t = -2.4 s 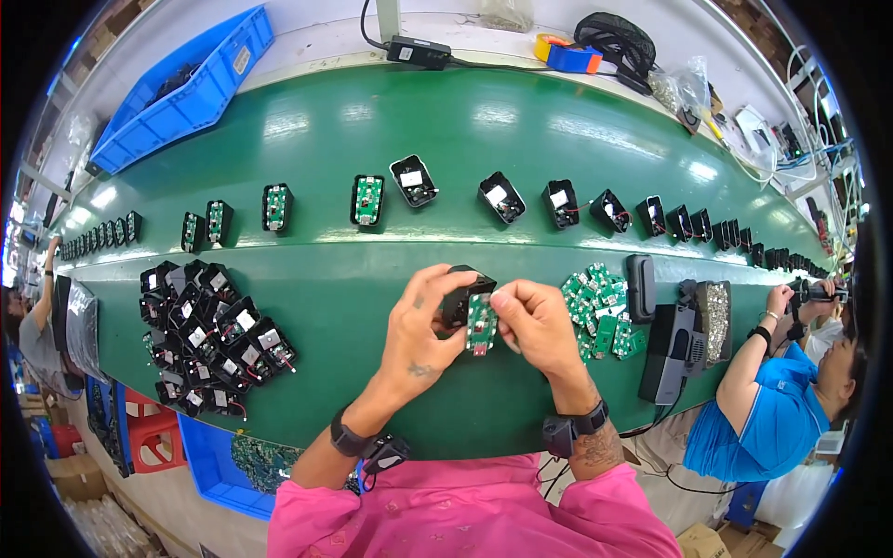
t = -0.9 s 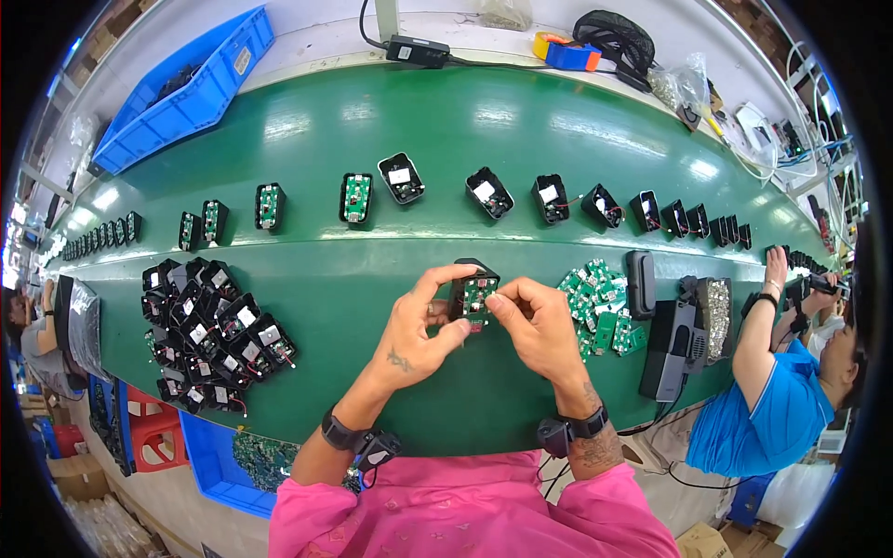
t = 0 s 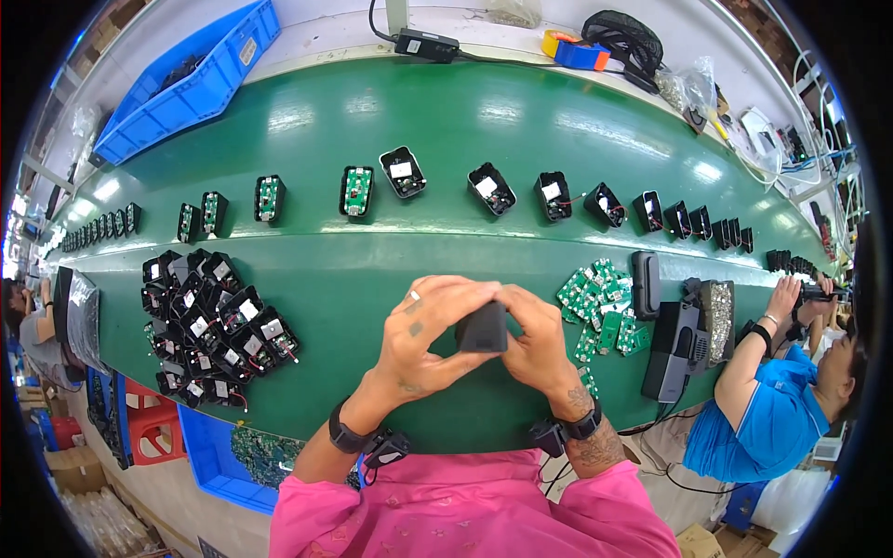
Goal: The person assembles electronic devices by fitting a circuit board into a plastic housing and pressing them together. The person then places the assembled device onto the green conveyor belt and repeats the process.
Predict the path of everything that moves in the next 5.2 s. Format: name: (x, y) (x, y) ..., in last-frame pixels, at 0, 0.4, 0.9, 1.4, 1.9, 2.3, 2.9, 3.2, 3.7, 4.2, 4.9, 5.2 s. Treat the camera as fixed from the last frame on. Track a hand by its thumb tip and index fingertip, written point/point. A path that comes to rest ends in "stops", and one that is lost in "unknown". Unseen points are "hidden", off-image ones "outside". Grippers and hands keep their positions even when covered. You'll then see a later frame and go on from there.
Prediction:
black plastic housing: (483, 329) (479, 330) (329, 231) (311, 210) (294, 188) stops
black plastic housing: (402, 172) (402, 172) (402, 172) (402, 172) (402, 172) (430, 194) (488, 332) (484, 335) (477, 295) (468, 279) (457, 272) (452, 271)
green circuit board: hidden hidden hidden hidden (561, 284) (581, 258) (529, 301) (525, 311) (509, 298) (527, 263) (508, 272) (466, 285)
left hand: (493, 346)/(492, 291) (489, 347)/(491, 302) (343, 213)/(339, 203) (318, 172)/(306, 132) (418, 189)/(393, 140) (450, 207)/(448, 181) (496, 322)/(513, 324) (496, 324)/(501, 321) (486, 307)/(483, 256) (474, 306)/(485, 291) (475, 298)/(473, 292) (470, 293)/(465, 275)
right hand: (492, 321)/(483, 290) (494, 326)/(484, 301) (449, 332)/(451, 313) (474, 314)/(482, 300) (547, 311)/(564, 264) (581, 274)/(581, 229) (558, 327)/(519, 254) (543, 346)/(512, 272) (521, 331)/(507, 253) (549, 269)/(531, 252) (516, 290)/(513, 270) (487, 307)/(486, 279)

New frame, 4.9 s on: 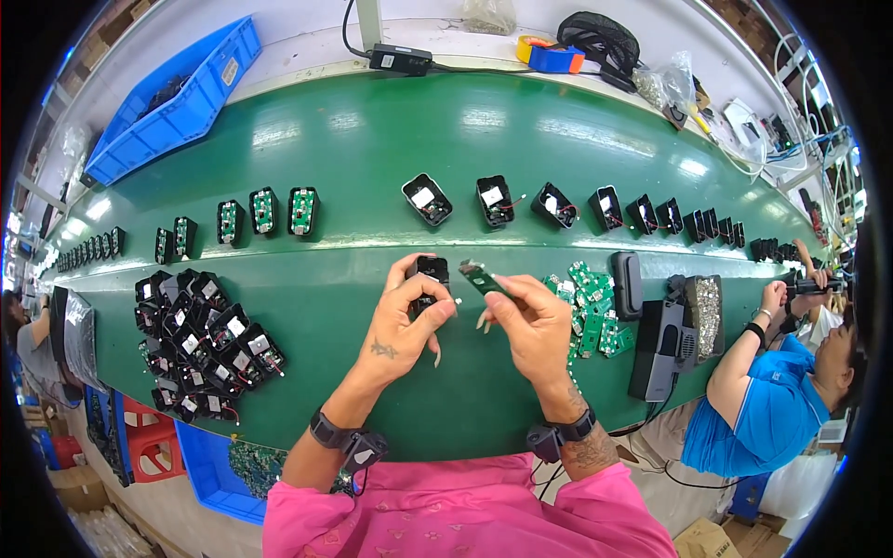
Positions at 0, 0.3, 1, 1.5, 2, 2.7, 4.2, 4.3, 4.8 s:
black plastic housing: (431, 283) (428, 283) (445, 302) (471, 311) (454, 287) (455, 296) (443, 300) (443, 300) (449, 289)
green circuit board: (483, 280) (443, 295) (452, 309) (464, 317) (455, 299) (457, 313) (473, 294) (464, 324) (458, 314)
left hand: (452, 307)/(450, 302) (447, 302)/(442, 285) (454, 319)/(450, 262) (469, 327)/(467, 274) (445, 309)/(440, 249) (441, 322)/(465, 262) (464, 332)/(459, 272) (454, 321)/(447, 267) (436, 310)/(449, 268)
right hand: (492, 298)/(488, 278) (464, 315)/(461, 288) (474, 322)/(467, 297) (465, 322)/(462, 310) (468, 316)/(474, 313) (465, 328)/(469, 323) (476, 312)/(477, 324) (479, 323)/(489, 341) (467, 322)/(470, 337)

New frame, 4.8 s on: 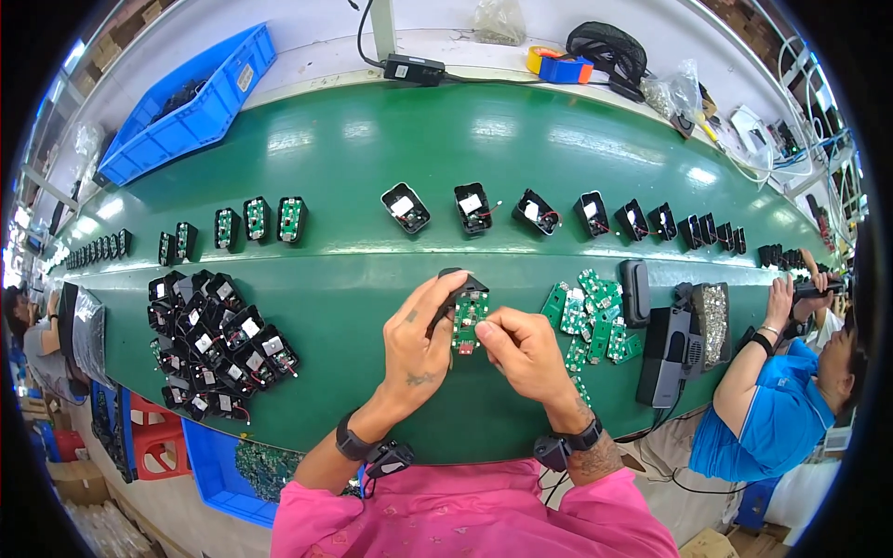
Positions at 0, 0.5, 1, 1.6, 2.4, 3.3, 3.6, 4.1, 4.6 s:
black plastic housing: (460, 296) (468, 306) (479, 316) (473, 315) (473, 323) (437, 298) (435, 301) (339, 220) (319, 222)
green circuit board: (469, 319) (469, 311) hidden hidden hidden (438, 301) (437, 300) (339, 220) (319, 220)
left hand: (447, 315)/(461, 275) (461, 307)/(456, 286) (478, 338)/(481, 287) (474, 335)/(484, 293) (479, 349)/(485, 287) (430, 282)/(453, 286) (417, 278)/(452, 298) (313, 198)/(303, 204) (388, 253)/(357, 179)
right hand: (478, 328)/(480, 342) (474, 326)/(485, 334) (461, 346)/(470, 315) (460, 353)/(473, 326) (469, 346)/(474, 321) (457, 365)/(460, 350) (450, 372)/(451, 358) (479, 331)/(479, 327) (551, 322)/(568, 281)

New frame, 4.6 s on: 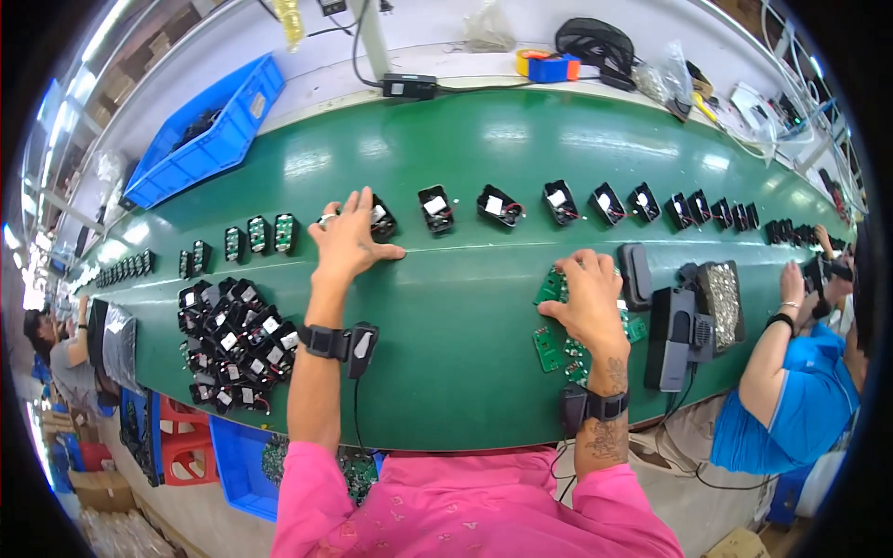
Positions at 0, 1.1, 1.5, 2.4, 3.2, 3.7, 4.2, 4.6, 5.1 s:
black plastic housing: (380, 219) (446, 279) (445, 287) (441, 289) (460, 290) (468, 290) (444, 273) (455, 273) (458, 279)
green circuit board: (551, 287) (537, 254) (463, 306) (469, 299) (468, 298) (467, 308) (466, 294) (467, 298) (469, 302)
left hand: (393, 255)/(360, 191) (479, 302)/(487, 277) (465, 309)/(469, 288) (479, 316)/(454, 268) (476, 312)/(470, 268) (481, 314)/(476, 276) (463, 300)/(454, 258) (464, 308)/(460, 261) (464, 313)/(465, 267)
right hand: (548, 311)/(562, 269) (567, 255)/(539, 254) (491, 296)/(478, 289) (495, 293)/(488, 282) (490, 302)/(488, 284) (473, 315)/(471, 306) (481, 304)/(486, 301) (481, 313)/(485, 305) (480, 315)/(481, 309)

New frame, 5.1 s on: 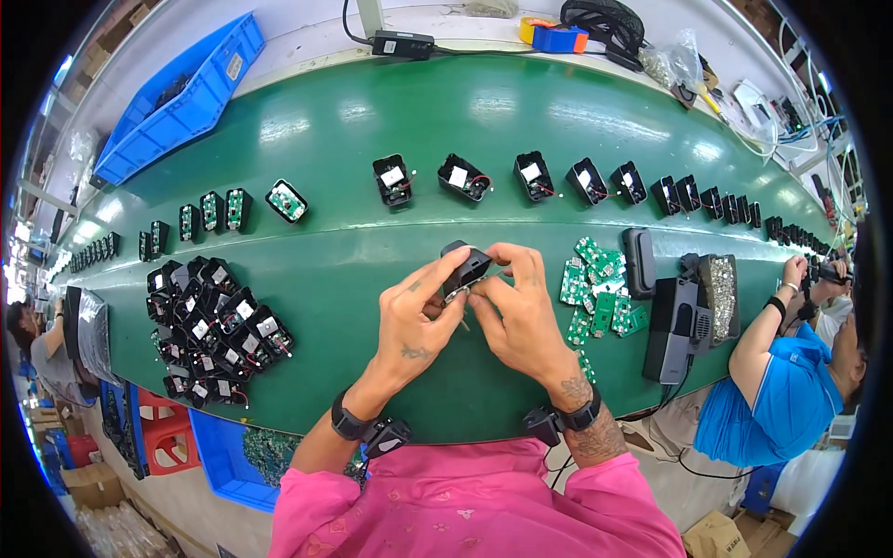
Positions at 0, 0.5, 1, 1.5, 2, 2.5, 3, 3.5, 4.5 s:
black plastic housing: (465, 266) (465, 264) (464, 298) (422, 292) (453, 262) (441, 265) (441, 291) (437, 290) (296, 175)
green circuit board: (467, 286) (468, 281) (466, 294) (433, 316) (455, 275) (445, 271) hidden hidden (296, 173)
left hand: (459, 296)/(463, 246) (467, 294)/(454, 234) (477, 326)/(481, 265) (468, 297)/(473, 249) (447, 291)/(451, 241) (448, 282)/(443, 263) (477, 328)/(470, 274) (469, 322)/(464, 276) (366, 215)/(351, 151)
right hand: (478, 300)/(478, 293) (484, 278)/(490, 266) (486, 281)/(489, 285) (479, 293)/(491, 311) (471, 287)/(478, 302) (462, 294)/(482, 301) (471, 320)/(472, 299) (470, 316)/(469, 297) (574, 308)/(582, 259)

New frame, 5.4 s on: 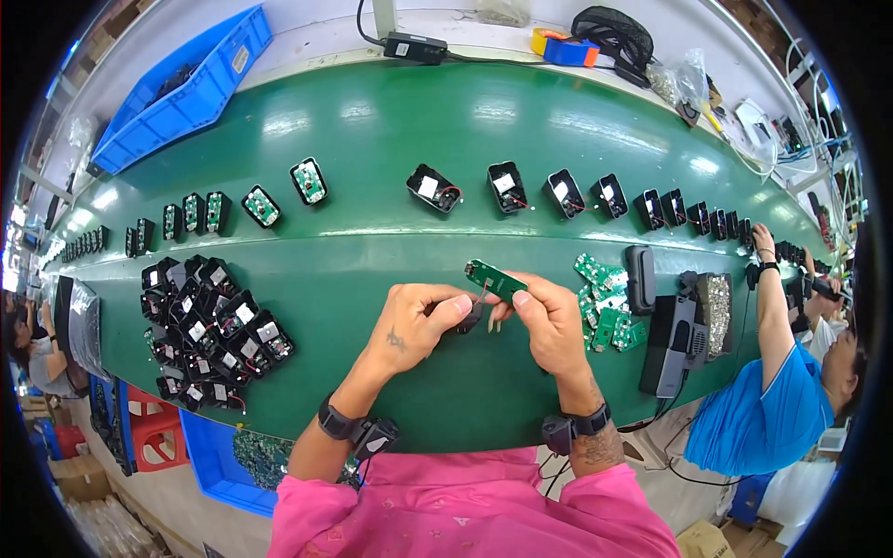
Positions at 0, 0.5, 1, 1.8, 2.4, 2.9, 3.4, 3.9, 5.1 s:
black plastic housing: (467, 314) (468, 300) (484, 309) (471, 282) (473, 283) (455, 270) (472, 291) (464, 286) (467, 308)
green circuit board: (495, 280) (473, 295) (476, 316) (478, 304) (478, 302) (462, 284) (486, 301) (467, 313) hidden
left hand: (464, 305)/(473, 297) (471, 318)/(472, 273) (479, 324)/(486, 280) (459, 314)/(472, 271) (460, 317)/(472, 266) (457, 290)/(450, 243) (474, 321)/(477, 259) (462, 305)/(469, 259) (476, 325)/(473, 302)
right hand: (518, 294)/(494, 278) (507, 306)/(479, 287) (486, 312)/(482, 302) (488, 319)/(492, 317) (487, 318)/(491, 315) (496, 288)/(501, 288) (493, 301)/(491, 316) (473, 316)/(482, 333) (483, 320)/(478, 268)

